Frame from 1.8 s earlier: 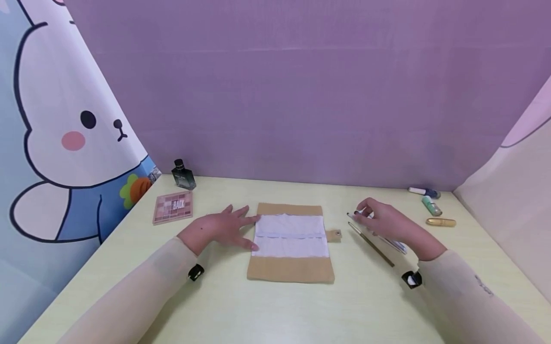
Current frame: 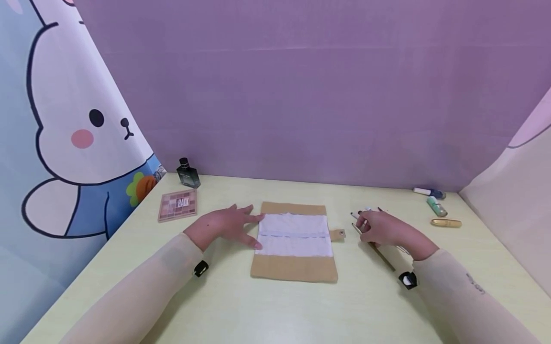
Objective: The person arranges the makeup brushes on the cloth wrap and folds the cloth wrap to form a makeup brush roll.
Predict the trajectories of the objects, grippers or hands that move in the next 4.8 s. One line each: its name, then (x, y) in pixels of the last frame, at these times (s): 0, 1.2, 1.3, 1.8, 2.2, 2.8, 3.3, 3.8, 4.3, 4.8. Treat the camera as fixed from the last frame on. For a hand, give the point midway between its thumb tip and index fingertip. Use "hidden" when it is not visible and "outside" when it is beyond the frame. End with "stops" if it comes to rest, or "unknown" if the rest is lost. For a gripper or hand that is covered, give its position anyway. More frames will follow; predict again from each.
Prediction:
gold-brown handled makeup brush: (374, 247) (337, 217) (330, 214) (292, 199) (276, 201) (271, 206) (267, 216) (266, 225) (266, 230) (266, 230)
right hand: (359, 235) (330, 201) (325, 198) (293, 186) (277, 188) (272, 194) (267, 200) (265, 208) stops

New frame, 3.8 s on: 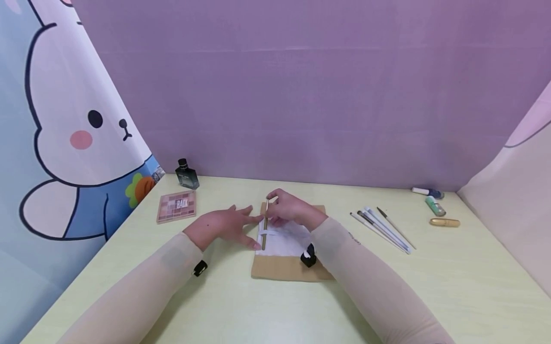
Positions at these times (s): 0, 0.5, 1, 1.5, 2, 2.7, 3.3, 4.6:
gold-brown handled makeup brush: (265, 226) (265, 230) (265, 230) (265, 232) (265, 238) (265, 243) stops
right hand: (264, 208) (265, 214) (264, 212) (265, 214) (264, 224) (275, 207) (314, 187) (362, 216)

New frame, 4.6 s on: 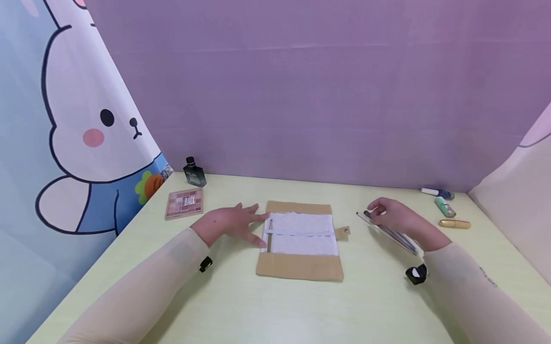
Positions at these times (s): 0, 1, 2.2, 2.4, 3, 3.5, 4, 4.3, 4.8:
thin white makeup brush: (381, 231) (381, 235) (359, 223) (347, 220) (320, 213) (302, 202) (290, 203) (288, 205) (284, 218)
right hand: (368, 216) (367, 224) (346, 205) (338, 203) (320, 196) (306, 185) (294, 188) (290, 192) (285, 195)

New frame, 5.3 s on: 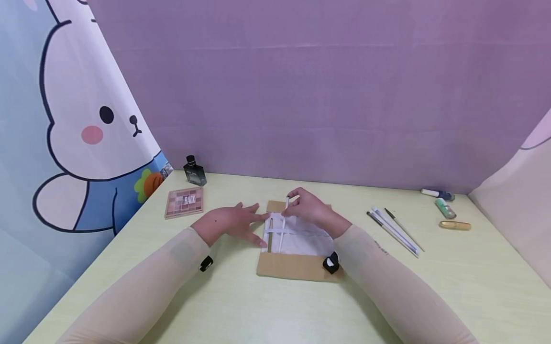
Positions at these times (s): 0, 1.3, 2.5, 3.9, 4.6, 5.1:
thin white makeup brush: (283, 226) (282, 238) stops
right hand: (283, 205) (280, 219) (351, 181) (376, 218) (376, 226) (375, 227)

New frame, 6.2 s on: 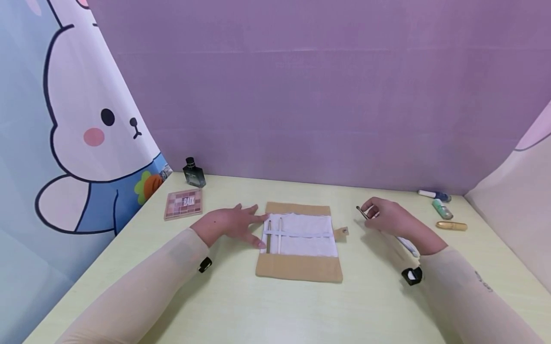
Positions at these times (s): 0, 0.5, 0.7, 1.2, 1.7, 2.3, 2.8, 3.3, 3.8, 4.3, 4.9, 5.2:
dark-tipped makeup brush with pale handle: (379, 236) (359, 233) (350, 230) (327, 219) (312, 202) (305, 205) (299, 212) (297, 218) (295, 227) (295, 233) (294, 238) (293, 239)
right hand: (363, 219) (348, 213) (343, 211) (329, 198) (317, 189) (310, 189) (301, 194) (298, 197) (295, 208) (294, 216) (291, 222) (291, 221)

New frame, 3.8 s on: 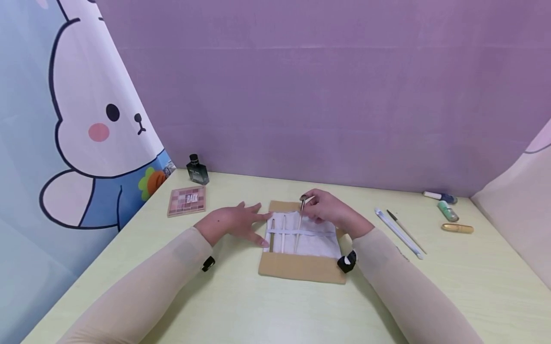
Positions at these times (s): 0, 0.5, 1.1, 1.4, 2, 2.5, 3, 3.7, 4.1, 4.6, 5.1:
dark-tipped makeup brush with pale handle: (299, 226) (298, 232) (297, 238) stops
right hand: (299, 208) (297, 215) (295, 221) (295, 221) (303, 211) (326, 200) (358, 201) (383, 209) (382, 215) (379, 222) (378, 225)

